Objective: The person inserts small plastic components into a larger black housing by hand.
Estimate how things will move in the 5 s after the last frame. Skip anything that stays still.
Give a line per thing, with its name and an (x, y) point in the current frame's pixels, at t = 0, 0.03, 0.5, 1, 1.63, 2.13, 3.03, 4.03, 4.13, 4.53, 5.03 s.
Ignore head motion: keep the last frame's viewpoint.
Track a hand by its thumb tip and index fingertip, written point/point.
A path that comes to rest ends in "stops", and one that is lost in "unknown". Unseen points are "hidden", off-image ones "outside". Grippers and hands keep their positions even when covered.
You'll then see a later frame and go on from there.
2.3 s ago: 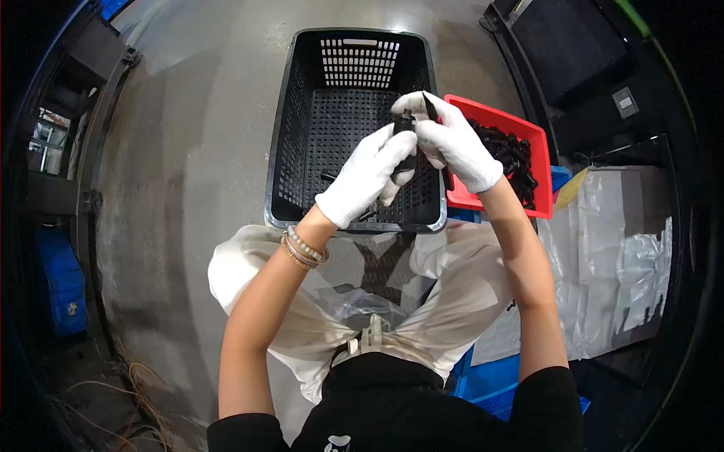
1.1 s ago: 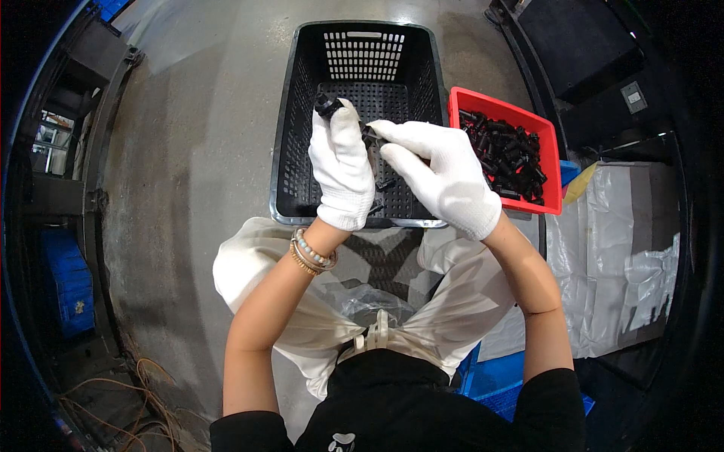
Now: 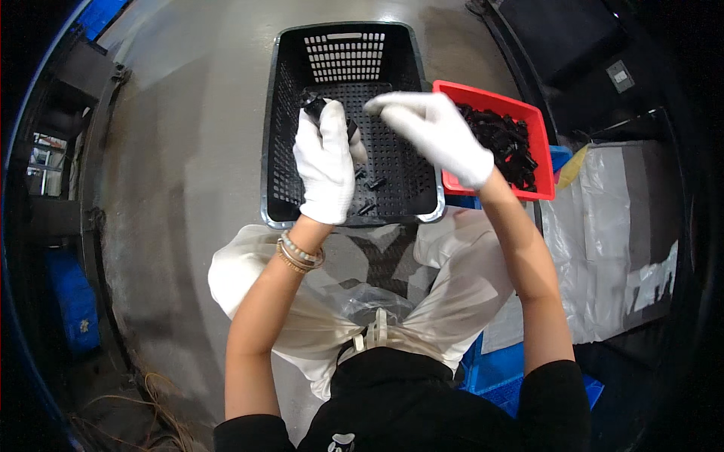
red utility knife: hidden hidden hidden (470, 101) (432, 129) (373, 121) (355, 132) (364, 119) (363, 116) hidden hidden
black plastic tube fitting: hidden hidden hidden (448, 118) (398, 139) (337, 117) (321, 119) (328, 119) (333, 120) hidden hidden
left hand: (328, 107)/(340, 120) (334, 107)/(345, 121) (354, 126)/(352, 123) (369, 122)/(371, 125) (385, 118)/(406, 139) (318, 97)/(351, 117) (305, 109)/(324, 114) (314, 110)/(335, 114) (318, 107)/(339, 117) (347, 125)/(343, 118) (354, 131)/(352, 129)
right hand: (387, 111)/(376, 106) (393, 102)/(385, 98) (471, 169)/(474, 161) (456, 109)/(447, 108) (416, 133)/(393, 126) (382, 128)/(367, 111) (364, 145)/(350, 129) (368, 125)/(355, 116) (368, 125)/(360, 118) (464, 132)/(464, 131) (466, 154)/(467, 152)

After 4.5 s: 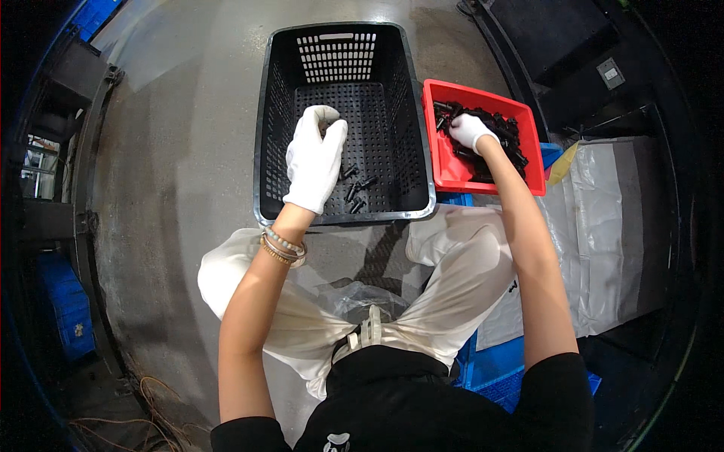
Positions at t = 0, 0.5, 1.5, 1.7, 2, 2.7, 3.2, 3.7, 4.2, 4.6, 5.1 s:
red utility knife: hidden hidden (409, 124) (401, 116) (359, 114) (351, 124) (349, 127) stops
black plastic tube fitting: hidden hidden (363, 111) (343, 106) (324, 103) (321, 105) stops
left hand: (336, 124)/(332, 118) (343, 130)/(341, 128) (366, 121)/(361, 111) (344, 102)/(356, 116) (308, 92)/(344, 109) (311, 99)/(332, 110) (300, 99)/(329, 103) (306, 102)/(332, 108) (311, 102)/(332, 111) stops
right hand: (452, 130)/(451, 129) (454, 152)/(455, 150) (372, 99)/(372, 110) (393, 83)/(361, 93) (365, 123)/(354, 110) (356, 131)/(347, 112) (355, 132)/(343, 115) stops

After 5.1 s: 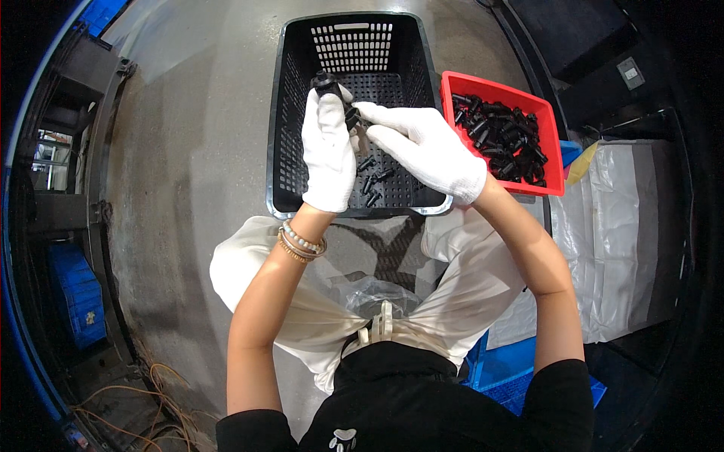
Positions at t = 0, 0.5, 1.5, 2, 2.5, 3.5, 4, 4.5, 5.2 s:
red utility knife: (368, 124) (369, 120) (438, 115) (465, 114) (421, 123) (367, 126) (363, 130) hidden hidden
black plastic tube fitting: hidden hidden hidden (424, 87) (350, 100) (328, 111) (326, 113) (336, 108) hidden
left hand: (329, 95)/(348, 101) (336, 98)/(352, 106) (372, 130)/(366, 122) (382, 118)/(376, 108) (343, 97)/(355, 100) (319, 98)/(330, 100) (319, 100)/(326, 101) (337, 103)/(336, 106) (360, 126)/(360, 122)
right hand: (375, 131)/(360, 110) (375, 128)/(362, 112) (487, 137)/(488, 133) (441, 89)/(434, 87) (386, 106)/(373, 101) (372, 137)/(359, 114) (371, 140)/(354, 116) (389, 103)/(381, 93) (478, 147)/(473, 139)

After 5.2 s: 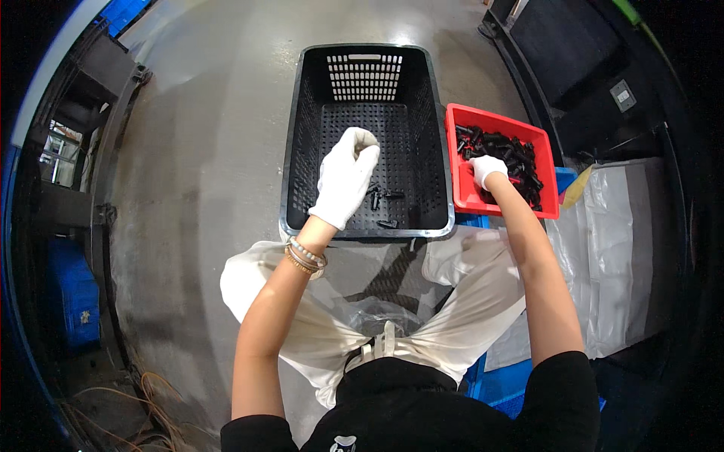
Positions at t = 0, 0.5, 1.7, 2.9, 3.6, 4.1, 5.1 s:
red utility knife: hidden (449, 151) (379, 147) (376, 151) (375, 154) (374, 153) hidden
black plastic tube fitting: hidden (418, 115) (346, 134) stops
left hand: (372, 151)/(372, 147) (387, 143)/(384, 135) (341, 114)/(352, 127) (339, 120)/(345, 127) (335, 121)/(345, 132) (335, 121)/(345, 133) (359, 133)/(354, 132)
right hand: (477, 174)/(473, 167) (441, 104)/(434, 98) (385, 156)/(375, 133) (382, 160)/(367, 136) (380, 165)/(364, 138) (379, 165)/(364, 139) (436, 127)/(433, 117)

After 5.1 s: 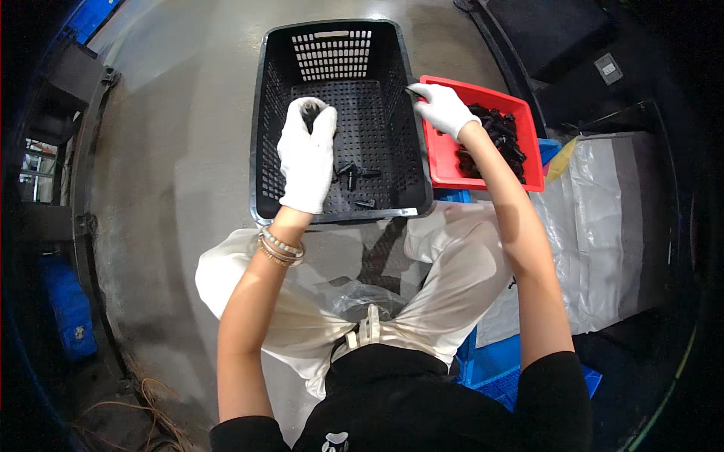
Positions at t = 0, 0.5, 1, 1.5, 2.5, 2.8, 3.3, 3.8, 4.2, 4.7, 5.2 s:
red utility knife: hidden hidden (430, 130) (392, 131) (341, 139) hidden hidden hidden (450, 114) (410, 113) (385, 116)
black plastic tube fitting: hidden hidden (400, 99) (341, 125) (299, 130) (306, 131) (328, 127) hidden hidden hidden hidden
black plastic tube fitting: hidden hidden hidden hidden hidden hidden hidden hidden (426, 98) (381, 130) (329, 107)
left hand: (329, 112)/(324, 112) (340, 135)/(336, 129) (353, 122)/(353, 113) (340, 103)/(347, 110) (302, 101)/(305, 120) (314, 97)/(313, 124) (350, 119)/(334, 122) (345, 141)/(338, 133) (353, 126)/(348, 125) (363, 108)/(372, 131) (334, 100)/(346, 114)
right hand: (414, 101)/(411, 91) (467, 158)/(468, 154) (399, 103)/(394, 109) (367, 109)/(359, 121) (349, 151)/(341, 133) (369, 110)/(361, 104) (382, 102)/(379, 100) (472, 150)/(471, 148) (430, 107)/(422, 100) (392, 130)/(374, 125) (370, 111)/(356, 99)

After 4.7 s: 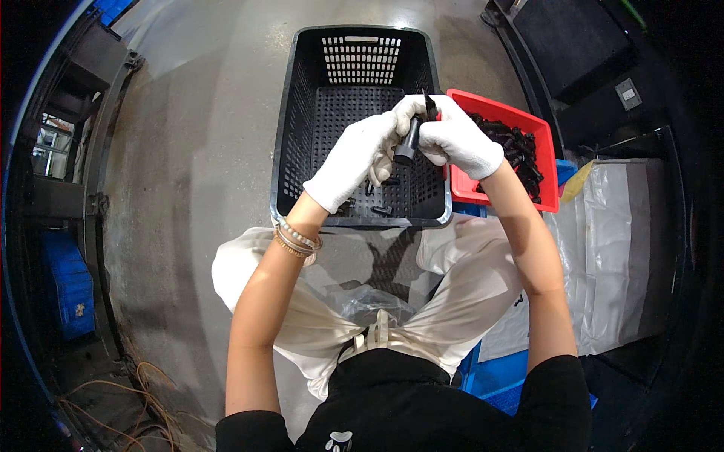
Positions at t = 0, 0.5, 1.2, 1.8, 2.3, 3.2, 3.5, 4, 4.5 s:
red utility knife: (438, 127) (414, 127) (377, 130) (377, 132) (377, 133) (376, 130) (382, 125) (393, 126) (384, 130)
black plastic tube fitting: (408, 140) (361, 113) (341, 107) (340, 108) (343, 110) (344, 113) (352, 122) hidden hidden
left hand: (392, 118)/(398, 141) (366, 107)/(376, 121) (342, 101)/(346, 99) (341, 105)/(346, 101) (344, 107)/(347, 98) (346, 110)/(356, 111) (351, 114)/(355, 114) (380, 128)/(387, 123) (346, 112)/(352, 109)
right hand: (418, 142)/(402, 135) (400, 121)/(385, 108) (381, 139)/(371, 118) (383, 142)/(366, 120) (382, 144)/(368, 117) (382, 136)/(367, 118) (387, 139)/(378, 109) (387, 135)/(384, 79) (378, 140)/(383, 132)

